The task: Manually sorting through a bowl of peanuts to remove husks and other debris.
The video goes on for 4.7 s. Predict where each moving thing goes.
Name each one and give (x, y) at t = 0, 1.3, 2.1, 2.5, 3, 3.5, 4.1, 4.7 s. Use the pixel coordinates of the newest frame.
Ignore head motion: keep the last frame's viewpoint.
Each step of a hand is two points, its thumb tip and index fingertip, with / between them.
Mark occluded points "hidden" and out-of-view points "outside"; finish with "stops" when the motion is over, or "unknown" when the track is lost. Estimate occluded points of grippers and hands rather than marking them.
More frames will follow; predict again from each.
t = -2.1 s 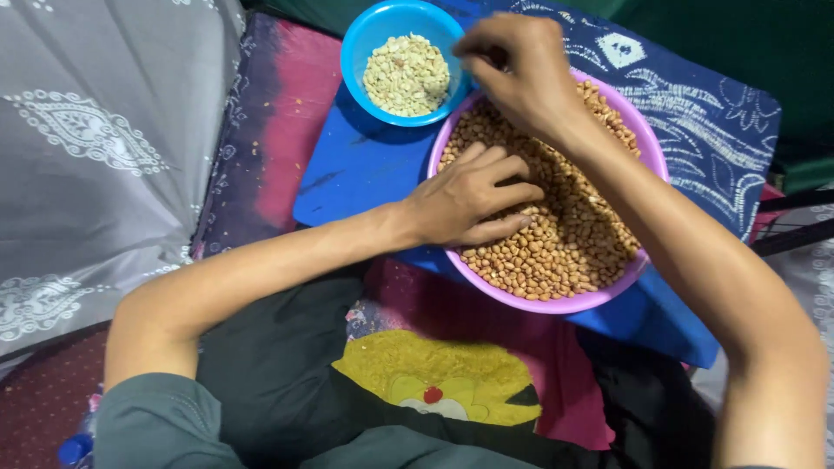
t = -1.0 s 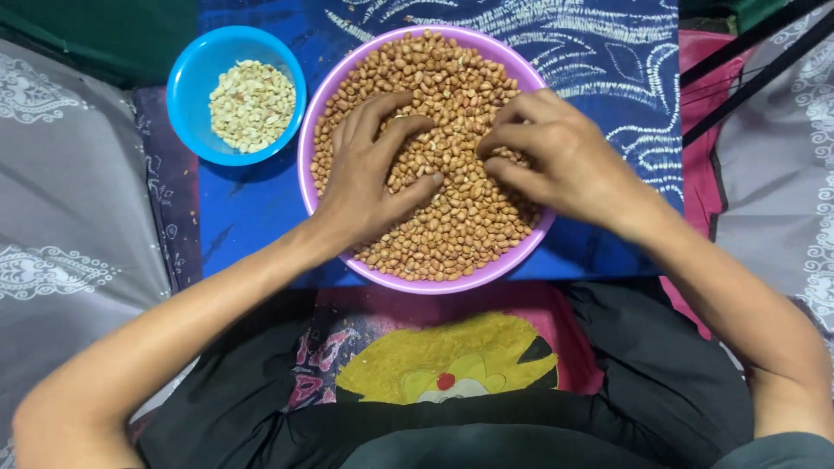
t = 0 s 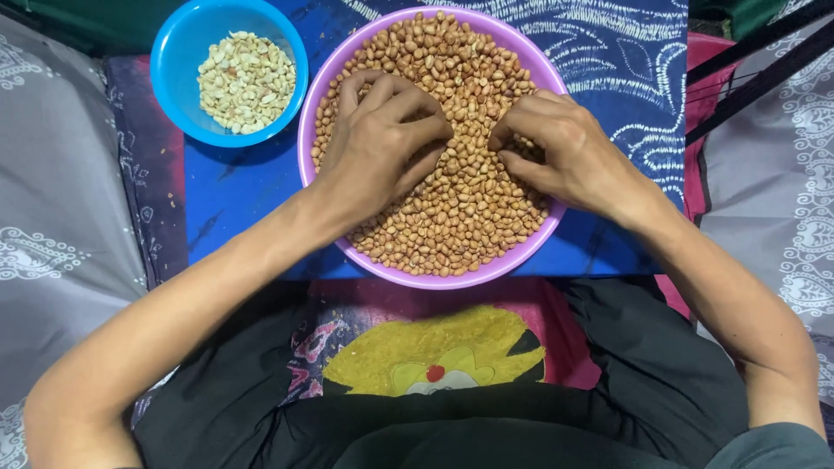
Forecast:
handful of brown peanuts: hidden hidden hidden hidden (447, 145) (450, 121) hidden hidden
left hand: (442, 156)/(447, 136) (301, 136)/(299, 85) (413, 156)/(422, 123) (418, 160)/(424, 119) (421, 167)/(422, 87) (410, 161)/(415, 95) (424, 183)/(421, 169) (428, 178)/(426, 169)
right hand: (507, 158)/(501, 144) (516, 148)/(512, 135) (473, 125)/(465, 104) (488, 153)/(483, 128) (467, 109)/(464, 131) (481, 81)/(443, 80) (466, 202)/(460, 182) (476, 186)/(471, 172)

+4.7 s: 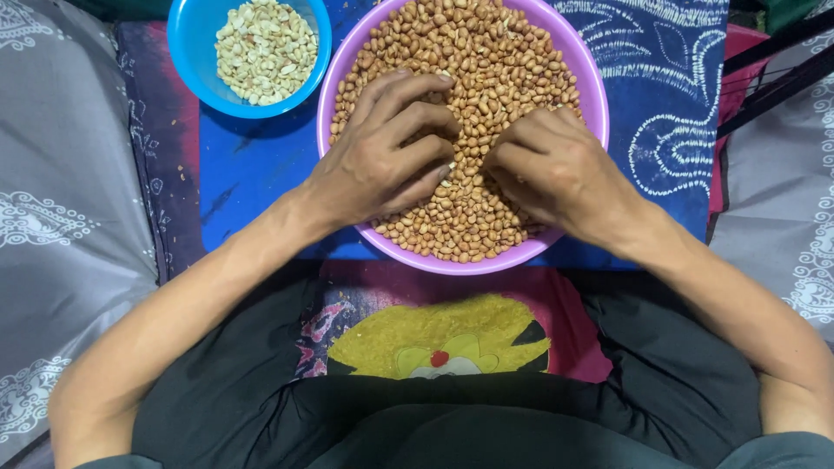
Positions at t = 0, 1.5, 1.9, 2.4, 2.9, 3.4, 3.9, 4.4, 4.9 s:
left hand: (448, 164)/(447, 155) (404, 167)/(408, 144) (408, 155)/(411, 141) (444, 197)/(447, 181) (445, 174)/(447, 161) (446, 187)/(446, 170) (441, 181)/(439, 172) (452, 189)/(445, 179) (454, 188)/(457, 175)
right hand: (495, 175)/(492, 160) (335, 14)/(332, 16) (328, 29)/(330, 24) (508, 169)/(491, 149) (492, 186)/(476, 174) (475, 187)/(477, 175) (474, 183)/(476, 171) (487, 164)/(490, 156) (501, 156)/(499, 145)

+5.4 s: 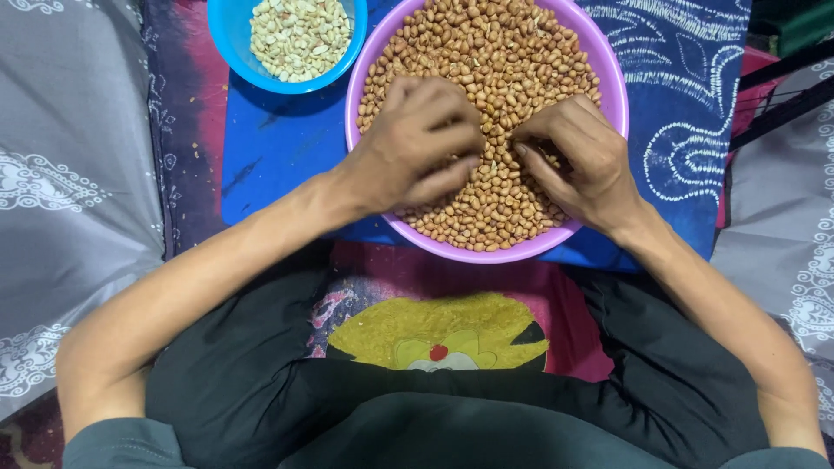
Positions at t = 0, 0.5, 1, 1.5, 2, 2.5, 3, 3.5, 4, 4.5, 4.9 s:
pale split peanut piece: hidden hidden hidden hidden hidden (440, 109) (437, 85) (430, 91) (437, 101) (439, 107) (442, 108)
left hand: (480, 161)/(474, 151) outside (458, 152)/(472, 97) (437, 131)/(428, 101) (423, 107)/(421, 84) (436, 115)/(437, 99) (435, 91)/(431, 88) (427, 99)/(426, 92) (431, 108)/(431, 98) (436, 114)/(434, 105) (436, 114)/(434, 104)
right hand: (519, 146)/(518, 135) (519, 150)/(513, 140) (525, 136)/(521, 124) (347, 12)/(353, 11) (410, 33)/(408, 24) (543, 107)/(534, 92) (539, 101)/(530, 88) (499, 167)/(488, 155) (520, 149)/(507, 140) (490, 180)/(491, 172) (484, 179)/(489, 172)

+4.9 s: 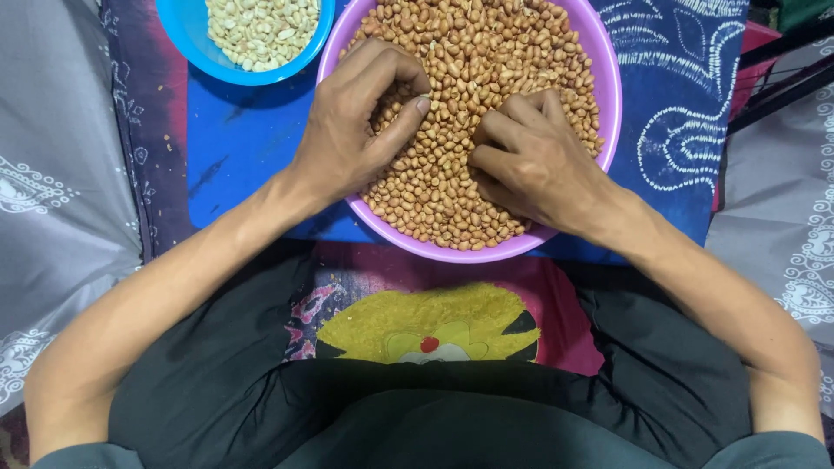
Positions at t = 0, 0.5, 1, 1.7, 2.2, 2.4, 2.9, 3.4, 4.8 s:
left hand: (420, 103)/(418, 93) (411, 92)/(410, 86) (317, 10)/outside (440, 50)/(429, 45) unknown
right hand: (474, 170)/(479, 163) (523, 122)/(515, 110) (536, 107)/(528, 98) (530, 108)/(523, 96) (531, 103)/(525, 95) (529, 103)/(523, 93) (544, 60)/(539, 24) (530, 33)/(491, 38) (446, 124)/(444, 115)

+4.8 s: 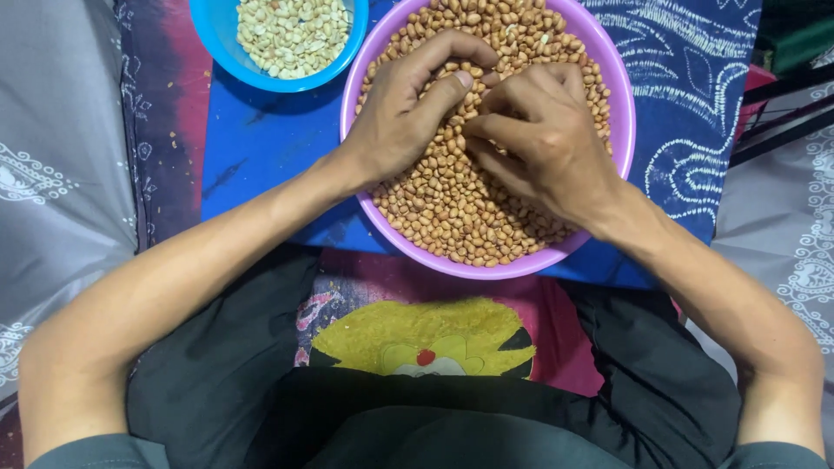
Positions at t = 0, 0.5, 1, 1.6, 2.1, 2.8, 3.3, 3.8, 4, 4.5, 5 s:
left hand: (460, 84)/(490, 61) (496, 132)/(485, 127) (496, 141)/(474, 137) (477, 232)/(514, 119) (440, 143)/(485, 85) (464, 121)/(479, 76) (451, 90)/(475, 58) (455, 113)/(473, 83) (454, 116)/(466, 96) (459, 127)/(461, 119) (460, 139)/(442, 147)

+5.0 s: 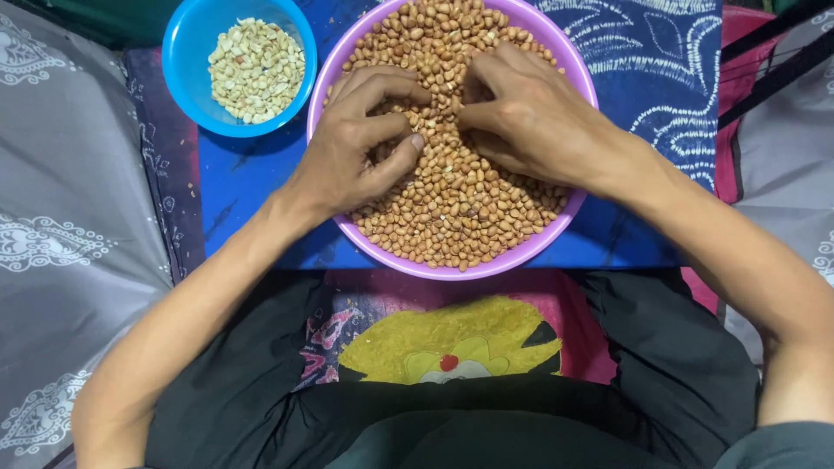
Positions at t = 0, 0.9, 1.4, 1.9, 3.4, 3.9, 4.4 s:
left hand: (417, 143)/(404, 152) (413, 142)/(416, 135) (417, 142)/(419, 137) (424, 141)/(434, 123) (336, 76)/(337, 65) (378, 106)/(384, 92) (384, 84)/(385, 67)
right hand: (475, 133)/(466, 121) (479, 180)/(474, 168) (509, 214)/(490, 199) (487, 170)/(487, 163) (449, 85)/(455, 80) (484, 75)/(486, 76) (517, 80)/(510, 68)

